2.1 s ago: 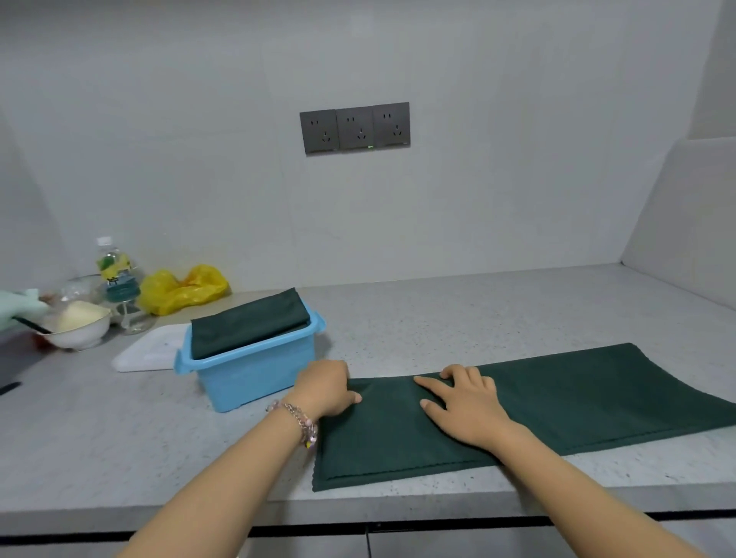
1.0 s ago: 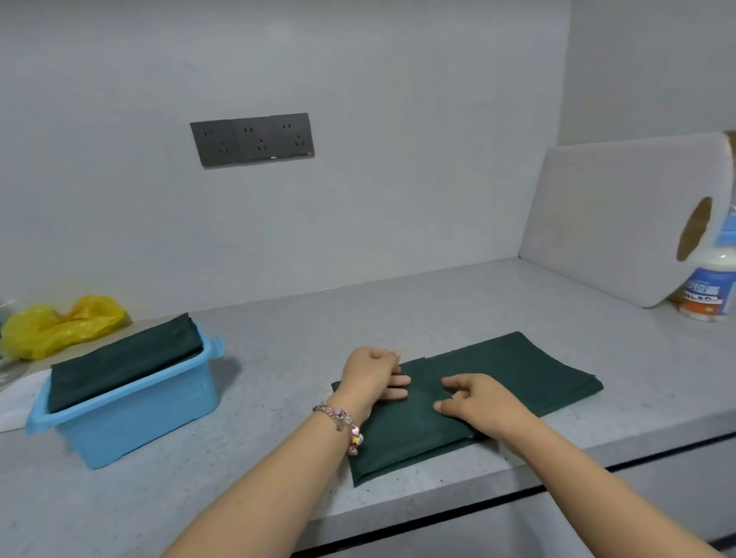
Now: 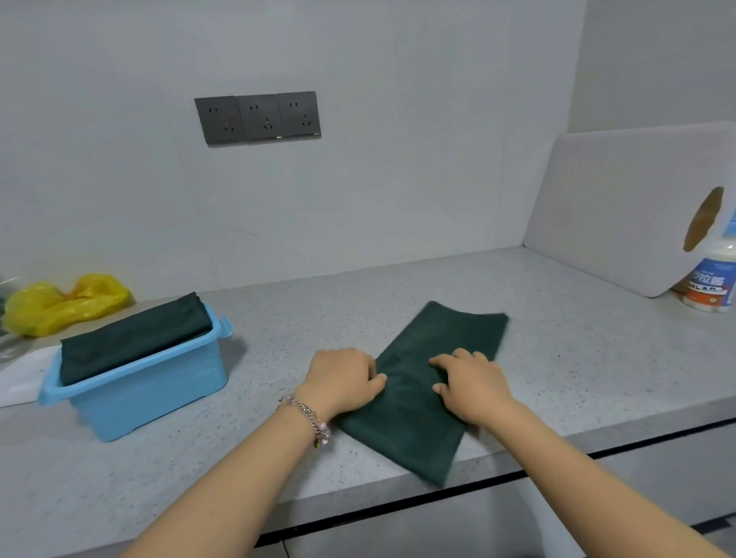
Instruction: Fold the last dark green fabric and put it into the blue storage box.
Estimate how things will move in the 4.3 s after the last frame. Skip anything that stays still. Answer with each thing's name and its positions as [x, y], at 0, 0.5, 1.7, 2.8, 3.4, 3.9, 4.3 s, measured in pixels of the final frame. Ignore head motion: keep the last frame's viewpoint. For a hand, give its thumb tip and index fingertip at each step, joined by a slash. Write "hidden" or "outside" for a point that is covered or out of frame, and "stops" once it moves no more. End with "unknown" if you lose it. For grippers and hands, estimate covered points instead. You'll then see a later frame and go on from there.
dark green fabric: [423, 385] [386, 402] [391, 399] [388, 388] [394, 414] stops
left hand: [386, 369]/[371, 377] [349, 370]/[350, 369] [331, 355]/[332, 354] [322, 349]/[325, 358] [364, 378]/[357, 385] [371, 397]/[382, 383] [374, 443]/[390, 408]
right hand: [430, 378]/[428, 351] [422, 371]/[407, 373] [428, 352]/[429, 361] [437, 323]/[425, 358] [408, 386]/[418, 377] [405, 404]/[393, 391] [419, 479]/[400, 439]

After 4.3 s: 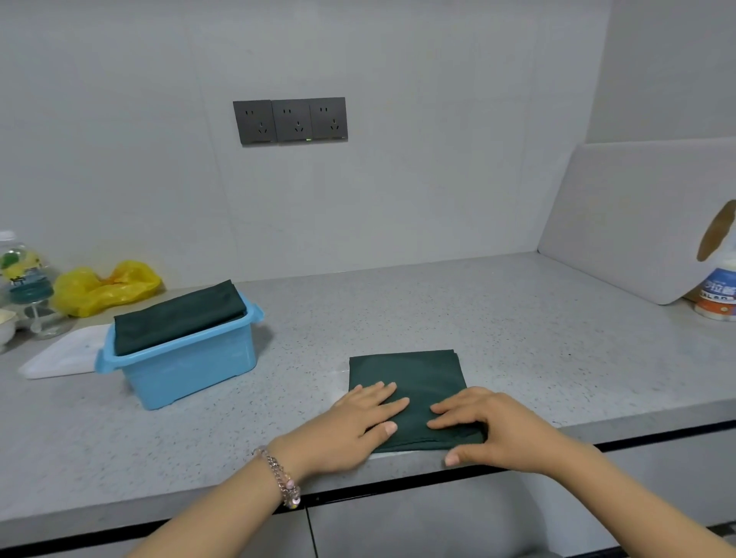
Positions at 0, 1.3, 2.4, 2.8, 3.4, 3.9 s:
dark green fabric: [412, 398] [398, 379] [180, 216] [168, 256] [171, 274] [221, 251]
left hand: [396, 422]/[409, 393] [364, 361]/[353, 364] [166, 287]/[162, 272] [155, 318]/[141, 309] [163, 333]/[126, 336] [215, 299]/[189, 299]
right hand: [438, 455]/[420, 420] [434, 355]/[450, 349] [240, 281]/[234, 268] [221, 298]/[222, 287] [230, 310]/[247, 300] [272, 287]/[285, 283]

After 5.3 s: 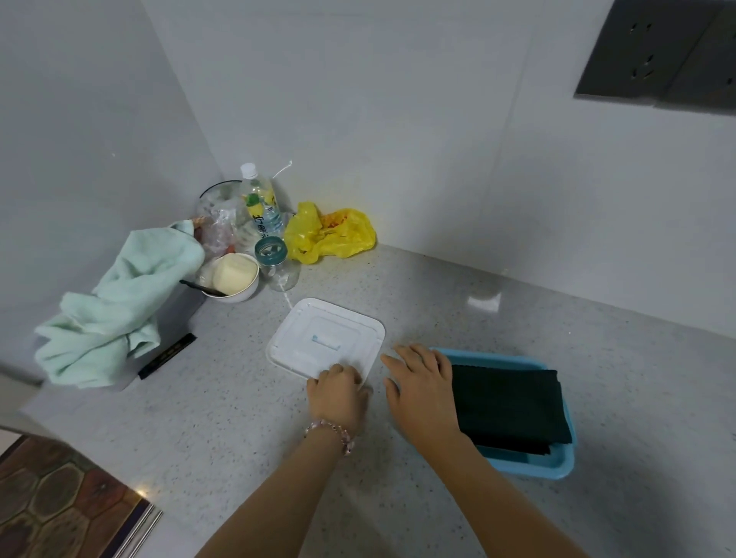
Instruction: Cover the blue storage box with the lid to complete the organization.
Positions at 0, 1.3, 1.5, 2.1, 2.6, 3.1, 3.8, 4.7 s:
blue storage box: [497, 423] [497, 423] [497, 423] [497, 423] [497, 423] [497, 423] [498, 483] [630, 370]
white lid with blue handle: [327, 342] [429, 307] [453, 337] [480, 399] [482, 407] [477, 406] [480, 409] [612, 328]
left hand: [369, 381]/[358, 374] [350, 320]/[356, 327] [371, 357]/[375, 339] [422, 407]/[407, 407] [424, 392]/[409, 407] [428, 405]/[386, 388] [416, 400]/[418, 411] [579, 309]/[558, 308]
right hand: [385, 371]/[382, 344] [468, 347]/[487, 305] [498, 366]/[520, 327] [529, 419]/[547, 378] [553, 411]/[545, 383] [541, 420]/[574, 388] [554, 414]/[547, 409] [663, 354]/[675, 341]

